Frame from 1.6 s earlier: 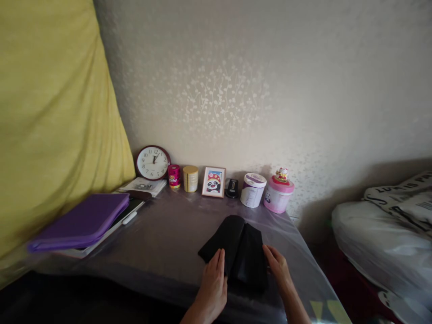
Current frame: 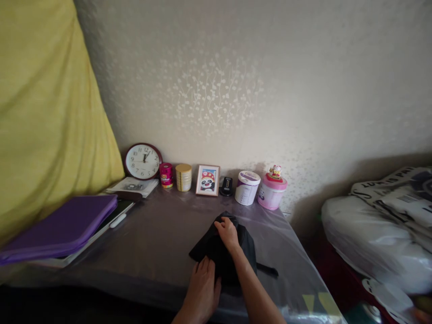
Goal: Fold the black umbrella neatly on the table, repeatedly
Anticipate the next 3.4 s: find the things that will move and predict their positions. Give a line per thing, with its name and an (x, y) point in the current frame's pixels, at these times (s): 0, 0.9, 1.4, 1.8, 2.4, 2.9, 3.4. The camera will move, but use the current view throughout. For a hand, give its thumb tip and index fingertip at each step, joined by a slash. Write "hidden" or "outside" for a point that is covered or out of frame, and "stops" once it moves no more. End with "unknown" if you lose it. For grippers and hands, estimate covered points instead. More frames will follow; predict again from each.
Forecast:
left hand: (214, 277)/(215, 259) (211, 283)/(223, 256) (211, 287)/(222, 255) (210, 285)/(221, 254) (212, 279)/(217, 250) (212, 276)/(215, 248) (210, 284)/(217, 250)
right hand: (216, 222)/(218, 218) (218, 245)/(211, 242) (223, 219)/(219, 216) (225, 226)/(220, 223) (259, 236)/(255, 235) (254, 239)/(251, 246) (257, 249)/(256, 248)

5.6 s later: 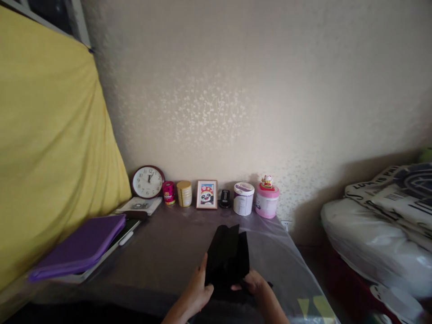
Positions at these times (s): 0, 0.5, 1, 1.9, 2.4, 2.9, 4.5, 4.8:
left hand: (209, 287)/(205, 253) (211, 290)/(211, 257) (211, 291)/(210, 259) (210, 288)/(209, 265) (218, 287)/(221, 264) (209, 295)/(219, 263) (207, 298)/(214, 263) (208, 292)/(215, 264)

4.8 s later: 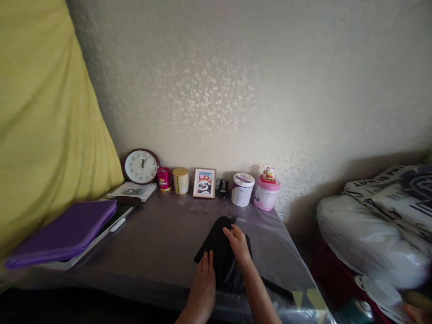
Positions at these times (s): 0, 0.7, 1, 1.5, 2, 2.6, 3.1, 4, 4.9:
left hand: (203, 281)/(210, 254) (205, 279)/(203, 257) (203, 286)/(213, 254) (198, 285)/(208, 256) (201, 285)/(205, 258) (202, 281)/(203, 258) (204, 278)/(203, 257) (203, 283)/(203, 257) (203, 283)/(203, 262)
right hand: (224, 228)/(225, 226) (209, 231)/(211, 226) (208, 230)/(208, 227) (210, 245)/(204, 245) (215, 224)/(211, 226) (251, 229)/(248, 230) (249, 246)/(246, 250) (240, 229)/(241, 237) unknown

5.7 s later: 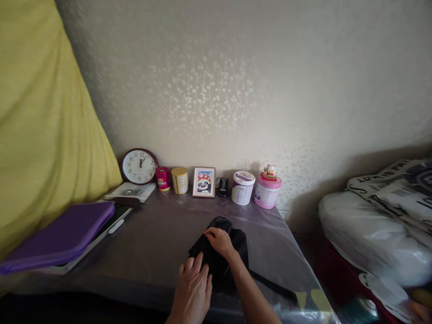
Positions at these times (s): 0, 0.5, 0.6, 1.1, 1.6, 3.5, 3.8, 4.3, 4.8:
left hand: (207, 276)/(211, 266) (203, 277)/(212, 254) (202, 280)/(212, 253) (202, 286)/(212, 252) (199, 287)/(207, 251) (203, 282)/(204, 255) (201, 284)/(210, 251) (201, 284)/(206, 255) (201, 284)/(201, 258)
right hand: (209, 234)/(202, 234) (209, 239)/(202, 239) (210, 239)/(205, 240) (224, 217)/(220, 216) (225, 225)/(221, 220) unknown

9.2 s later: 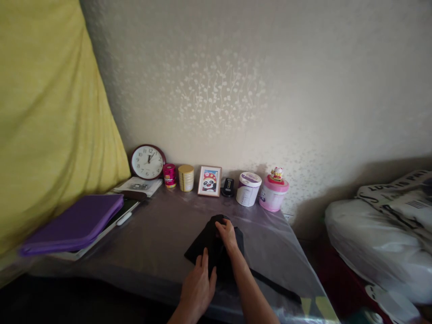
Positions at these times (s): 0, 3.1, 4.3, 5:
black folding umbrella: (217, 250) (226, 252) stops
left hand: (211, 266)/(207, 249) (208, 277)/(209, 267) unknown

